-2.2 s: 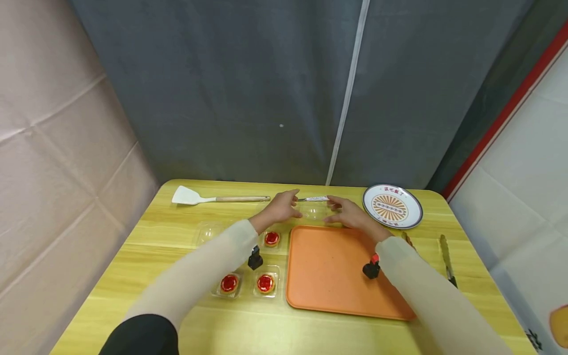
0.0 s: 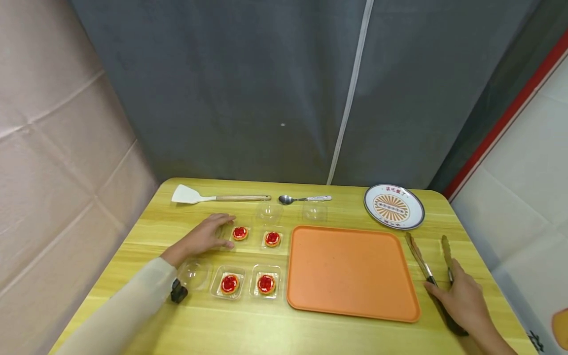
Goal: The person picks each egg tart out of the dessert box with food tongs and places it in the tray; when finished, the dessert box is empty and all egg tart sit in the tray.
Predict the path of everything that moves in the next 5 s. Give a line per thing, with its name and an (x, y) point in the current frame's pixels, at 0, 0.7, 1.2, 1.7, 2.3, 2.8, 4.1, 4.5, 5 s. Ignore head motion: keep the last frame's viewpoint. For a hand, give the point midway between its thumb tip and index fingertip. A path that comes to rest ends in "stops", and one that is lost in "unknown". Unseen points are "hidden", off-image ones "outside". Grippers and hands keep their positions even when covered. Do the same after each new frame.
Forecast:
metal food tongs with black handles: (441, 278) (390, 247) (309, 229) (276, 225) (267, 228) (266, 230) (282, 228) (301, 231) (327, 236)
red-topped egg tart: (240, 234) (240, 234) (240, 234) (240, 234) (240, 234) (239, 231) (252, 227) (272, 229) (300, 232)
right hand: (442, 272) (389, 244) (307, 229) (270, 227) (258, 232) (256, 231) (275, 231) (297, 235) (325, 238)

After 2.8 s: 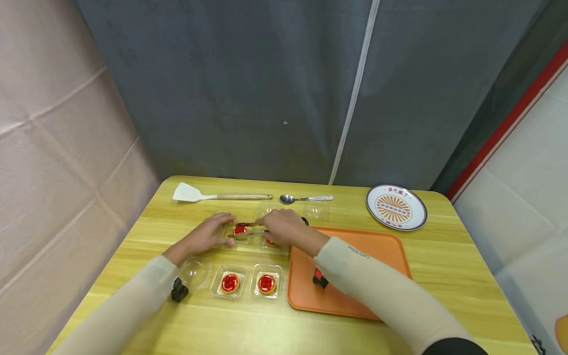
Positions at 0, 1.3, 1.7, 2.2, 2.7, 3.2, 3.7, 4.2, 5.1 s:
metal food tongs with black handles: (267, 229) (283, 227) (302, 231) (329, 236) (336, 238) (336, 241) (322, 237) (305, 235) (296, 236)
red-topped egg tart: (240, 230) (253, 226) (274, 228) (301, 231) (308, 234) (306, 238) stops
right hand: (257, 230) (276, 230) (298, 234) (327, 238) (335, 241) (333, 244) (319, 240) (301, 238) (293, 238)

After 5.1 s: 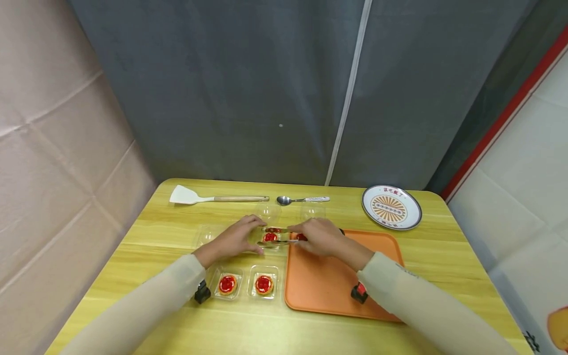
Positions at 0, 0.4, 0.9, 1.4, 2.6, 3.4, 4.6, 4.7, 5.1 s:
metal food tongs with black handles: (293, 237) (293, 236) (296, 236) (306, 232) (351, 239) (351, 243) (295, 257) (289, 259) (271, 273)
red-topped egg tart: (271, 238) (270, 236) (271, 236) (281, 230) (323, 233) (322, 241) stops
left hand: (265, 240) (265, 241) (265, 241) (265, 241) (265, 241) (264, 240) (230, 257) (224, 264) (221, 283)
right hand: (290, 238) (290, 238) (292, 238) (304, 235) (349, 242) (350, 247) (291, 260) (285, 262) (266, 276)

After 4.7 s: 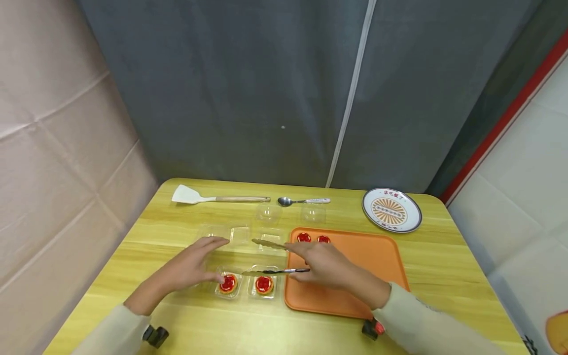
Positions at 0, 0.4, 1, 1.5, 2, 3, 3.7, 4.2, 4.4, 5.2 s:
metal food tongs with black handles: (290, 259) (272, 273) (260, 279) (253, 278) (253, 276) (279, 268) (319, 267) (329, 271) (331, 269) (333, 266)
red-topped egg tart: (228, 284) (228, 284) (228, 284) (228, 284) (228, 278) (252, 266) (293, 260) (303, 265) stops
left hand: (225, 263) (222, 282) stops
right hand: (286, 262) (267, 275) (255, 282) (247, 282) (247, 279) (274, 272) (317, 271) (326, 274) (328, 273) (328, 268)

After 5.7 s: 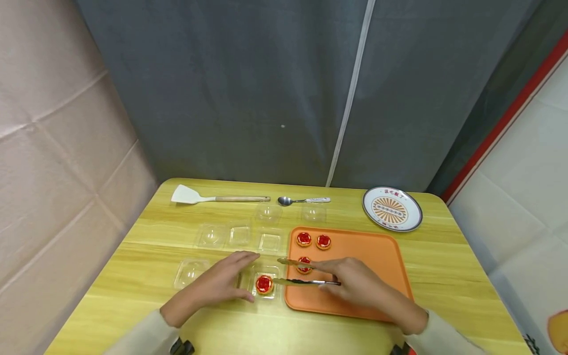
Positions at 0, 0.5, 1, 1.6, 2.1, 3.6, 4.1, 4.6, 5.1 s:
metal food tongs with black handles: (318, 273) (298, 280) (295, 280) (288, 278) (290, 277) (344, 268) (357, 270) (358, 273) (359, 277)
red-topped egg tart: (264, 284) (264, 284) (264, 284) (262, 279) (266, 275) (319, 259) (331, 261) (329, 265) (327, 271)
right hand: (313, 279) (297, 283) (291, 282) (285, 282) (287, 281) (343, 272) (356, 273) (355, 277) (355, 283)

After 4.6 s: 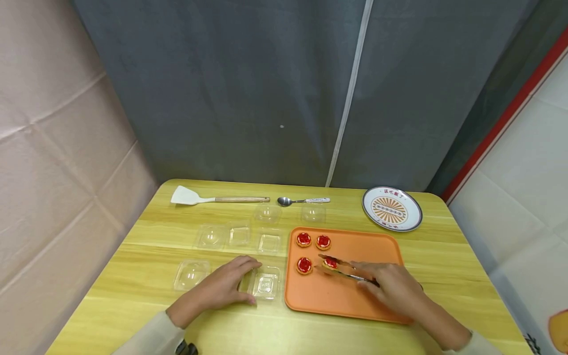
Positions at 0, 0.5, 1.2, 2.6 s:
metal food tongs with black handles: (358, 273) (359, 277) (378, 270) (442, 285)
right hand: (355, 278) (355, 283) (381, 275) (449, 282)

